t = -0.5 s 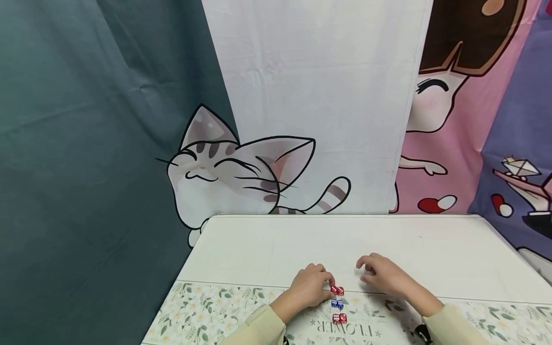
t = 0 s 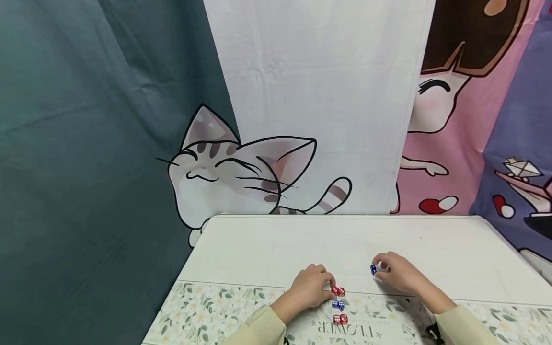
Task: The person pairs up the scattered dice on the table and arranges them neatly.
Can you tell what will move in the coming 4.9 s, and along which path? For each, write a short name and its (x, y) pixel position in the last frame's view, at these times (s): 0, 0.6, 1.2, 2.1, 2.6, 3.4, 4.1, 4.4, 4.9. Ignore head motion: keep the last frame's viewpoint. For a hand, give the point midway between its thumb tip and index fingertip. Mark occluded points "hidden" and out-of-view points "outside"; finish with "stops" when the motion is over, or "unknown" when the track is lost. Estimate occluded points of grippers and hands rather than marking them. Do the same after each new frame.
small blue die: (374, 272) (374, 272) (372, 270) (365, 280) (356, 283) (344, 282) stops
left hand: (335, 295) (335, 295) (335, 295) (335, 295) (335, 295) (330, 290) (345, 273) (357, 270) (364, 272)
right hand: (376, 273) (377, 275) (372, 274) (365, 283) (357, 288) (344, 288) (349, 292) stops

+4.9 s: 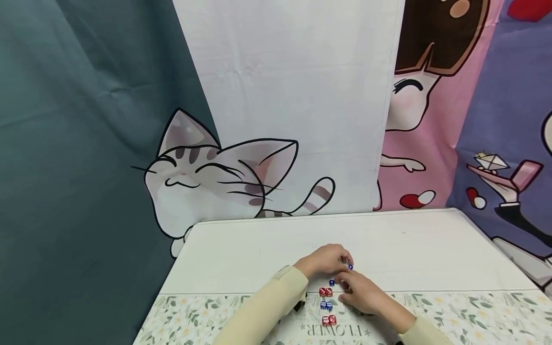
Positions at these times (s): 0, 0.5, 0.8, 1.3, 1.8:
small blue die: (350, 266) (344, 266) (332, 267) (319, 276) (320, 282)
left hand: (350, 271) (343, 271) (331, 272) (317, 281) (319, 287)

